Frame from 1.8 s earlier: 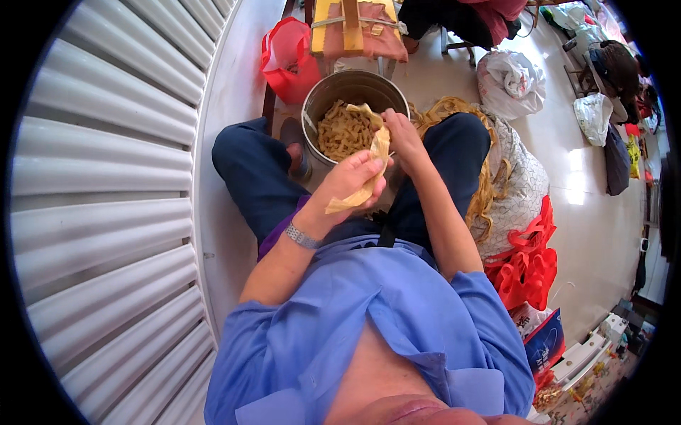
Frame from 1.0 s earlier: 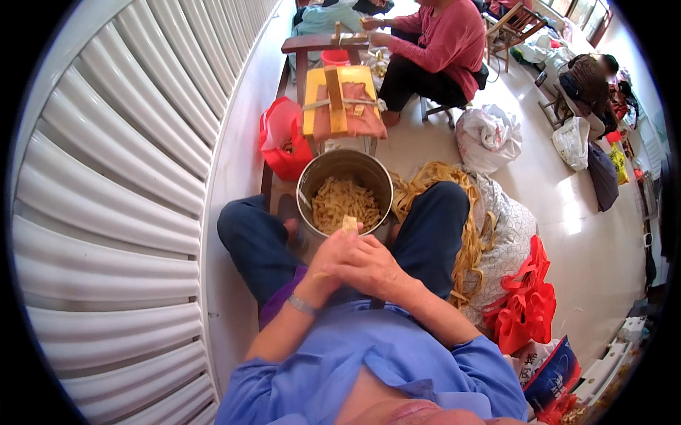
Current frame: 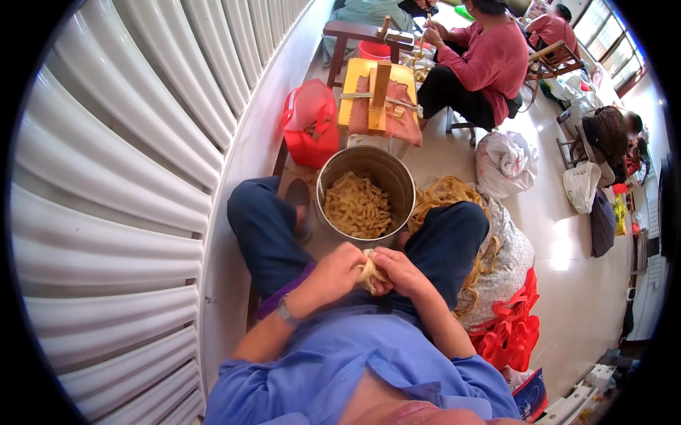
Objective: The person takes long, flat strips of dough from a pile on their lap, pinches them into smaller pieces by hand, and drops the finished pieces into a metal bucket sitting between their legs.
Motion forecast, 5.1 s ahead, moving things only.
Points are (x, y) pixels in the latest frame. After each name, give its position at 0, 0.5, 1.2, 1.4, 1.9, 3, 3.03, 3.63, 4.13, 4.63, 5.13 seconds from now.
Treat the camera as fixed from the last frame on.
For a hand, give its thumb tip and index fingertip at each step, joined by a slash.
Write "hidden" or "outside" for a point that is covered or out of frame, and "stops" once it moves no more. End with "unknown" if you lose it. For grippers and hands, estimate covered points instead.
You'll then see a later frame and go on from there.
flat pale yellow dough strip: (369, 272) (366, 265) (379, 258) (377, 252) (359, 250) (375, 267) (375, 256) (373, 234) (382, 246) (388, 260) (392, 299)
left hand: (359, 267)/(362, 259) (359, 264)/(359, 258) (374, 265)/(372, 254) (370, 256)/(369, 252) (354, 250)/(354, 232) (337, 261)/(342, 249) (331, 248)/(334, 235) (378, 252)/(387, 249) (375, 261)/(386, 254) (377, 279)/(384, 261) (358, 310)/(359, 298)
right hand: (372, 255)/(365, 266) (366, 264)/(368, 272) (390, 249)/(378, 255) (383, 255)/(372, 257) (379, 259)/(379, 257) (409, 282)/(417, 294) (419, 273)/(423, 287) (388, 263)/(386, 239) (386, 257)/(379, 253) (384, 264)/(383, 259) (402, 293)/(395, 290)

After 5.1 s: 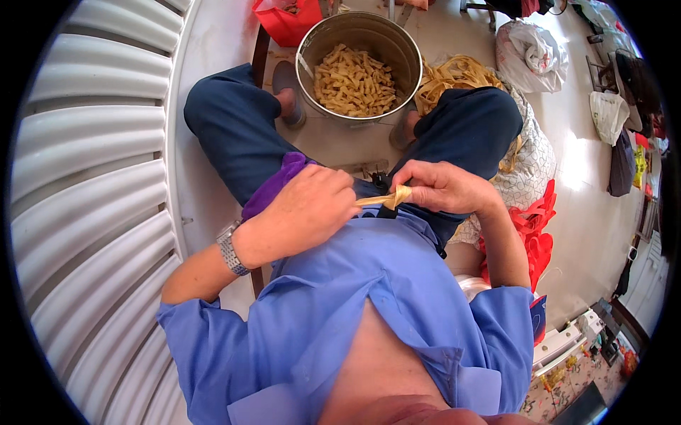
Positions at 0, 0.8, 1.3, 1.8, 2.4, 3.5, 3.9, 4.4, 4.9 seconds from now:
flat pale yellow dough strip: (392, 198) (407, 174) (407, 191) (394, 201) (372, 190) (379, 221) (382, 207) (411, 94) (397, 16)
left hand: (349, 212)/(348, 197) (397, 186)/(392, 178) (397, 199)/(379, 195) (377, 210)/(359, 206) (374, 200)/(364, 202) (363, 243)/(361, 226) (372, 219)/(370, 202) (380, 95)/(381, 92) (370, 15)/(374, 9)
right hand: (405, 191)/(396, 186) (415, 188)/(412, 162) (423, 198)/(419, 172) (414, 211)/(407, 185) (388, 210)/(377, 171) (390, 244)/(395, 230) (402, 220)/(408, 209) (437, 111)/(436, 94) (418, 26)/(418, 16)

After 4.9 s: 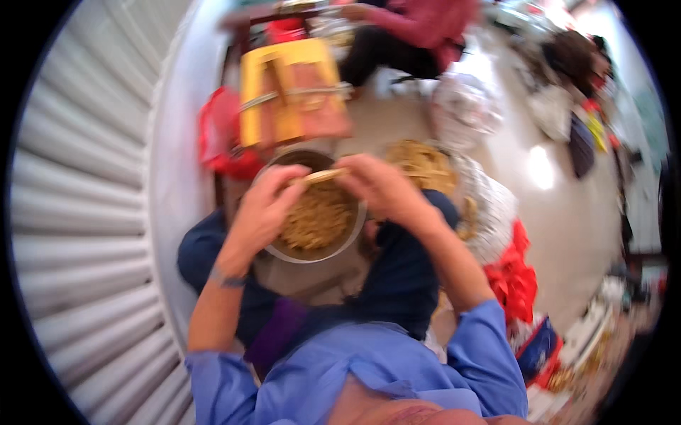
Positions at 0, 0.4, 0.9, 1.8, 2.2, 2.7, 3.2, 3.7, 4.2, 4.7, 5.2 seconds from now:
flat pale yellow dough strip: (322, 176) (290, 127) (291, 112) (281, 151) (285, 122) (291, 134) (293, 145) (301, 197) (312, 256) (285, 148) (280, 119)
left hand: (298, 187)/(300, 175) (272, 140)/(273, 129) (268, 124)/(268, 118) (265, 147)/(270, 147) (263, 124)/(265, 124) (274, 138)/(271, 138) (289, 150)/(287, 138) (300, 200)/(300, 192) (303, 260)/(304, 262) (278, 154)/(280, 152) (272, 123)/(275, 125)
right hand: (343, 180)/(342, 165) (315, 126)/(313, 114) (312, 114)/(314, 110) (306, 154)/(305, 147) (310, 124)/(306, 114) (315, 129)/(314, 123) (300, 150)/(295, 133) (307, 193)/(316, 190) (319, 257)/(339, 250) (316, 148)/(310, 128) (312, 126)/(309, 113)

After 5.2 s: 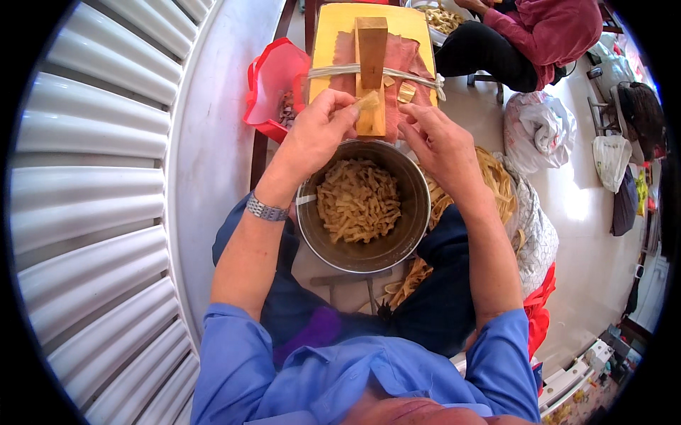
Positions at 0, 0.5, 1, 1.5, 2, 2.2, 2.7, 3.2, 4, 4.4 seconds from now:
flat pale yellow dough strip: (366, 103) (365, 119) (375, 185) hidden hidden hidden hidden hidden hidden hidden
long flat pale yellow dough strip: hidden hidden hidden hidden hidden hidden hidden (448, 243) (568, 338) (484, 326)
left hand: (355, 108)/(356, 108) (353, 120)/(366, 111) (369, 193)/(375, 167) (466, 383)/(473, 378) (463, 412)/(465, 404) (452, 424)/(451, 416) (442, 320)/(441, 315) (443, 315)/(443, 312) (486, 379)/(498, 361) (312, 420)/(324, 408)
right hand: (407, 127)/(406, 109) (412, 130)/(411, 121) (468, 139)/(469, 130) (515, 158)/(508, 155) (487, 216)/(480, 215) (479, 240)/(475, 239) (491, 203)/(496, 194) (449, 250)/(449, 247) (574, 354)/(574, 345) (584, 268)/(581, 270)

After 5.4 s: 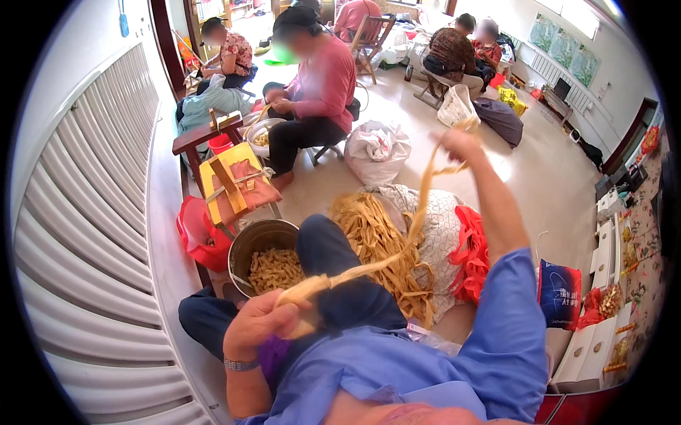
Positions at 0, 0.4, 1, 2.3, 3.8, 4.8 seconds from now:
long flat pale yellow dough strip: (356, 273) (330, 278) (335, 234) (297, 277) (304, 311) (293, 300)
left hand: (291, 305)/(304, 304) (323, 284)/(336, 291) (330, 268)/(341, 271) (291, 260)/(305, 250) (292, 308)/(295, 300) (289, 302)/(291, 297)
right hand: (432, 132)/(448, 149) (351, 280)/(323, 260) (357, 160)/(353, 155) (315, 298)/(301, 299) (303, 301)/(306, 311) (301, 305)/(300, 296)

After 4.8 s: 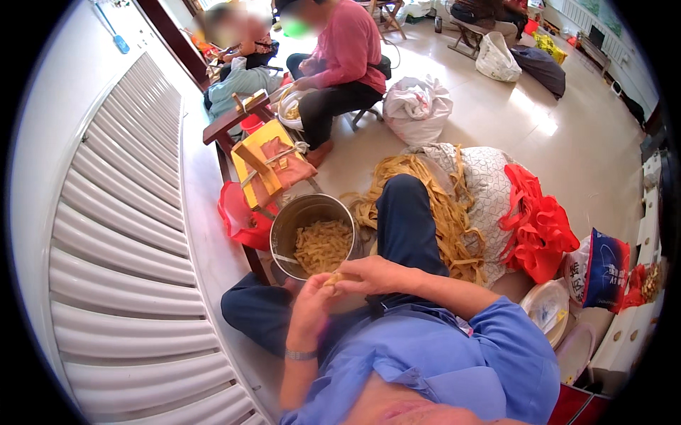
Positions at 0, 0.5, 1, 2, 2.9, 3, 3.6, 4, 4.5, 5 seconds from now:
long flat pale yellow dough strip: (333, 280) (344, 297) (352, 292) (314, 273) (332, 292) (330, 289) (316, 221) (303, 250) (325, 269) (322, 273)
left hand: (329, 283)/(332, 277) (340, 305)/(347, 296) (343, 293)/(339, 291) (289, 279)/(298, 279) (316, 292)/(322, 299) (312, 288)/(317, 294) (300, 274)/(300, 259) (316, 265)/(320, 251) (315, 275)/(317, 258) (318, 284)/(312, 276)
right hand: (341, 286)/(341, 277) (349, 295)/(343, 293) (354, 284)/(359, 294) (339, 273)/(341, 268) (353, 290)/(348, 283) (349, 287)/(348, 278) (335, 251)/(305, 236) (333, 270)/(308, 251) (333, 268)/(329, 265) (339, 275)/(336, 261)

